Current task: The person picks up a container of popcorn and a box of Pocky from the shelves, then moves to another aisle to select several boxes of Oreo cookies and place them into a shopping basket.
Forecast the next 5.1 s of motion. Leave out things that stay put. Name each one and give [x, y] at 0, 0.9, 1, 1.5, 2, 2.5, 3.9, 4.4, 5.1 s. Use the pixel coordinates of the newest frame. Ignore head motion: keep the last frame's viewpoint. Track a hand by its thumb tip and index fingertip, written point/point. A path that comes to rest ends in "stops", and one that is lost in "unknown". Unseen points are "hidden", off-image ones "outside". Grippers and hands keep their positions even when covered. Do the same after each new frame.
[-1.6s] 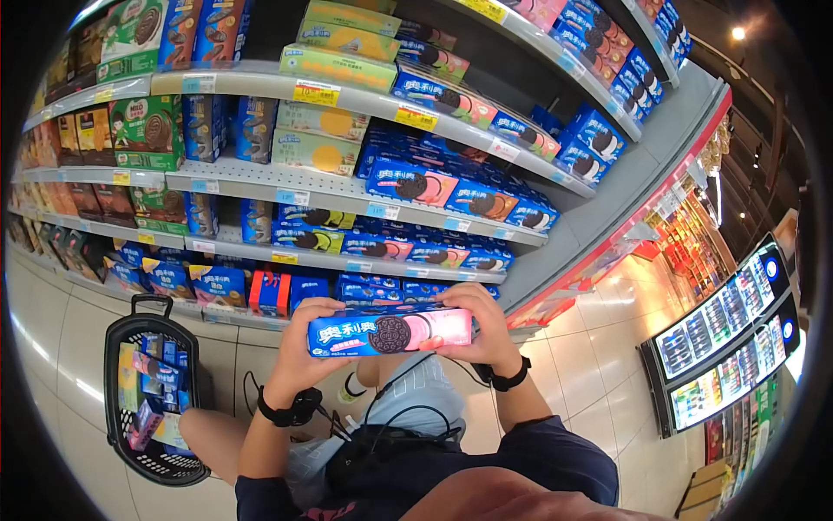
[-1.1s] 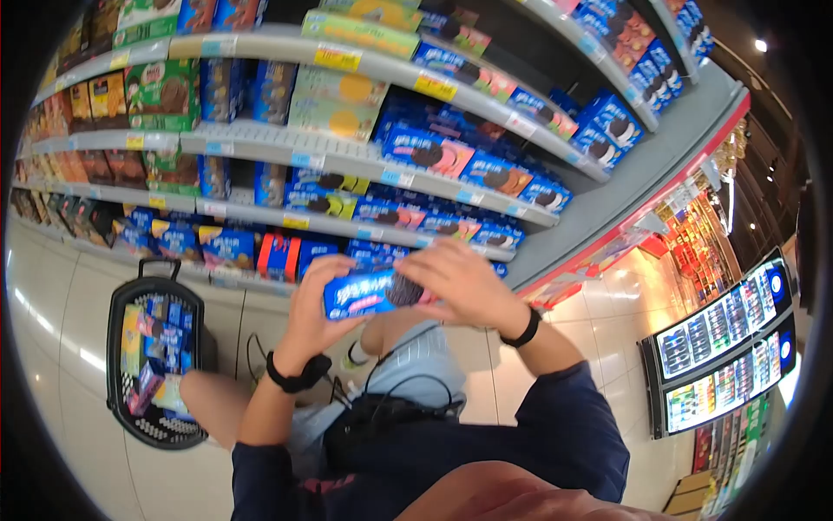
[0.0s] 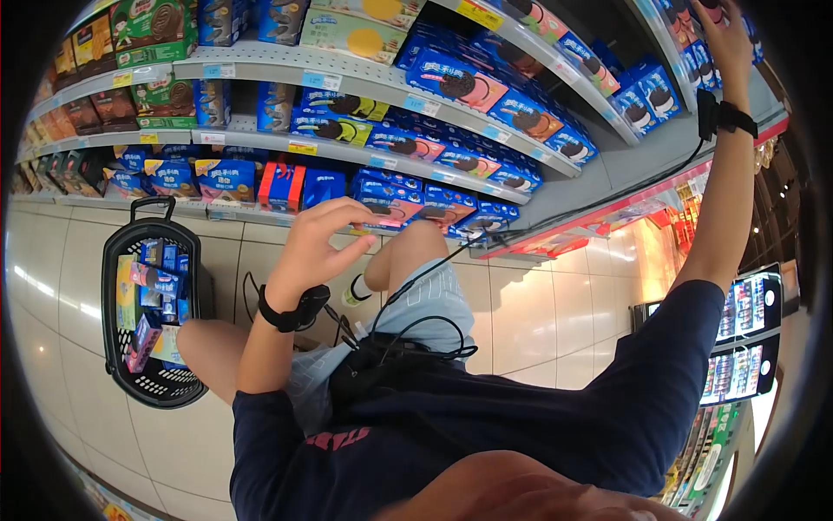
blue and pink Oreo box: [715, 13] hidden hidden outside outside hidden hidden hidden hidden
left hand: [366, 239]/[372, 222] [354, 206]/[354, 195] [354, 207]/[354, 195] [356, 212]/[355, 203] [369, 217]/[370, 207] [375, 213]/[377, 203] unknown

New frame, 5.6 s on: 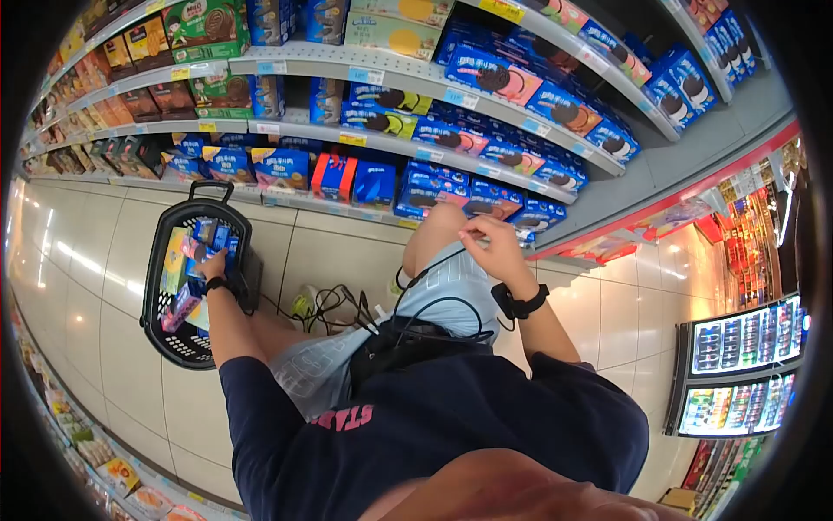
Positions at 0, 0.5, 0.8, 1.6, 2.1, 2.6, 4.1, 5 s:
blue, pink and purple berry Oreo box: [198, 251] [191, 231] [215, 183] [450, 210] [496, 251] [507, 265] [455, 227] [467, 234]
left hand: [225, 247]/[195, 266] [213, 228]/[204, 236] [227, 223]/[212, 205] [405, 242]/[427, 195] [450, 272]/[460, 223] [458, 274]/[464, 223] [400, 239]/[383, 198] [409, 241]/[395, 209]
right hand: [465, 235]/[467, 232] [457, 243]/[459, 240] [448, 243]/[450, 239] [508, 235]/[520, 207] [538, 255]/[540, 226] [549, 274]/[549, 247] [515, 256]/[529, 229] [521, 265]/[537, 241]

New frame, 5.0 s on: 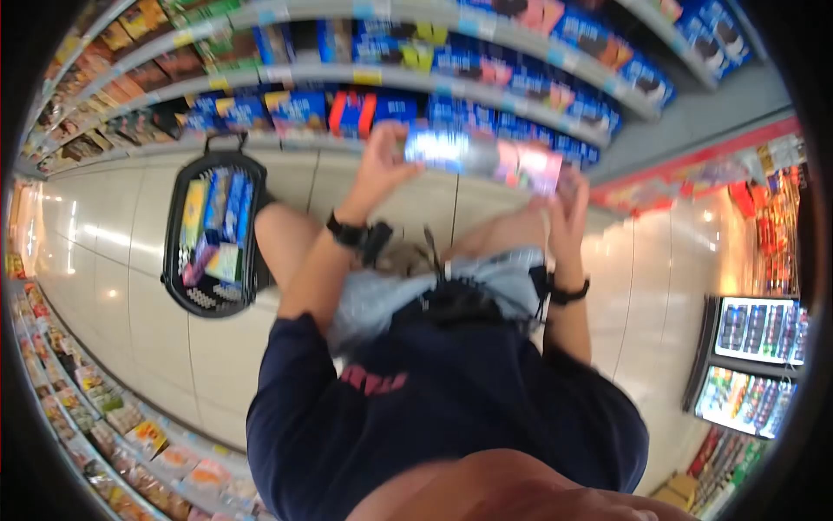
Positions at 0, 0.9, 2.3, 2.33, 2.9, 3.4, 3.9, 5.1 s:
blue, pink and purple berry Oreo box: [483, 158] [480, 156] [437, 159] [433, 159] [433, 158] [444, 167] [401, 145] hidden
left hand: [421, 169]/[404, 134] [422, 163]/[396, 127] [385, 179]/[367, 128] [382, 179]/[364, 130] [379, 182]/[363, 138] [391, 186]/[374, 138] [365, 169]/[343, 124] [303, 101]/[313, 97]
right hand: [547, 197]/[564, 171] [546, 193]/[566, 166] [496, 190]/[497, 145] [492, 191]/[493, 146] [567, 185]/[576, 150] [545, 180]/[554, 137] [456, 162]/[442, 121] unknown

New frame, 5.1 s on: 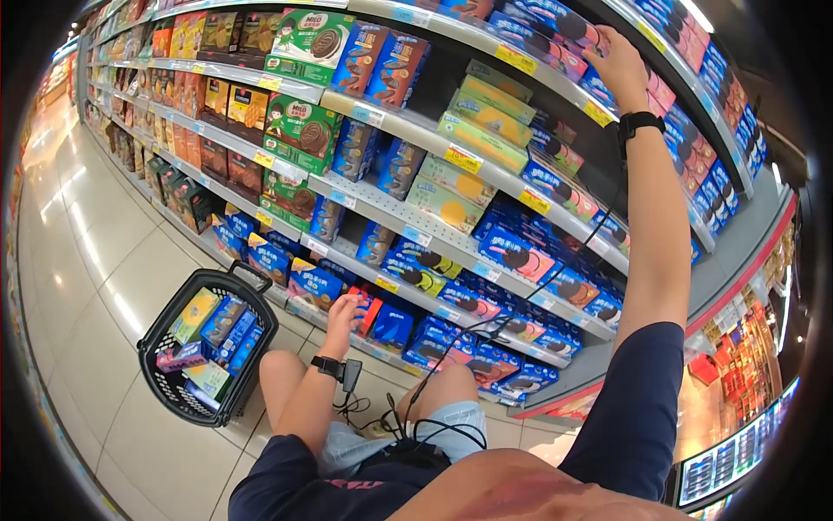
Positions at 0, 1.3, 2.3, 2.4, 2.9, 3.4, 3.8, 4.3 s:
left hand: [353, 297]/[360, 296] [374, 283]/[378, 282] [311, 283]/[320, 286] [288, 289]/[296, 291] [230, 304]/[239, 307] [216, 286]/[224, 289] [212, 283]/[220, 284] [215, 282]/[223, 281]
right hand: [588, 49]/[598, 26] [571, 44]/[576, 25] [313, 264]/[303, 255] [303, 292]/[295, 283] [262, 324]/[260, 316] [229, 321]/[215, 306] [234, 314]/[212, 301] [227, 303]/[207, 297]

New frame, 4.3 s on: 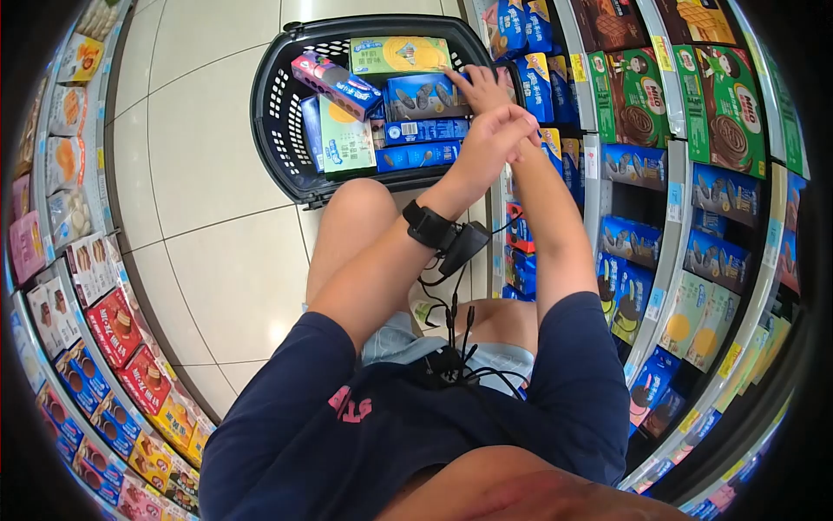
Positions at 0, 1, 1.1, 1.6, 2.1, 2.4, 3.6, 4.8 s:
blue and silver Oreo Thins box: [426, 96] [594, 359] [604, 363] [625, 353] [644, 345] [638, 327] [635, 330] [639, 336]
left hand: [527, 117]/[534, 127] [597, 324]/[607, 309] [601, 340]/[612, 321] [593, 363]/[601, 348] [609, 369]/[619, 343] [610, 351]/[618, 324] [601, 350]/[610, 321] [597, 337]/[609, 320]
right hand: [467, 101]/[450, 70] [576, 408]/[617, 400] [570, 423]/[603, 420] [564, 415]/[574, 408] [567, 367]/[567, 360] [558, 356]/[559, 352] [550, 348]/[552, 344] [628, 369]/[653, 359]

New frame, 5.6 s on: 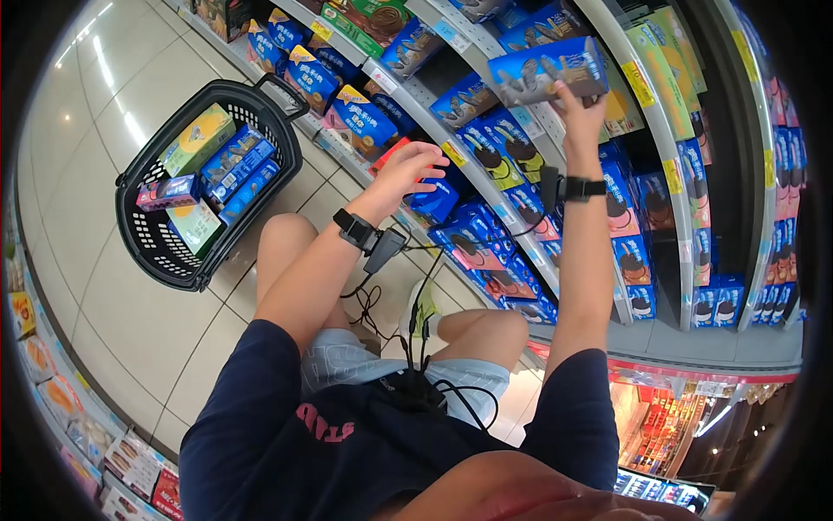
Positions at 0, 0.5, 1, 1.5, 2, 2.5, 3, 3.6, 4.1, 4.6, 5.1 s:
blue and silver Oreo Thins box: [548, 72] [541, 40] [539, 38] [538, 38] [537, 37] [537, 37] [537, 37] [537, 37] [537, 37] hidden hidden
left hand: [437, 150]/[437, 151] [433, 148]/[434, 153] [442, 163]/[441, 163] [451, 164]/[449, 164] [437, 155]/[436, 154] [396, 130]/[396, 132] [356, 122]/[357, 123] [351, 134]/[345, 132] [272, 149]/[265, 154] [244, 173]/[233, 163] [249, 168]/[236, 160]
right hand: [555, 84]/[587, 76] [549, 49]/[564, 48] [524, 62]/[539, 71] [520, 66]/[534, 74] [469, 121]/[476, 134] [445, 212]/[451, 220] [449, 234]/[455, 236] [476, 263]/[479, 267] [473, 262]/[474, 265] [475, 251]/[476, 252] [474, 251]/[474, 252]

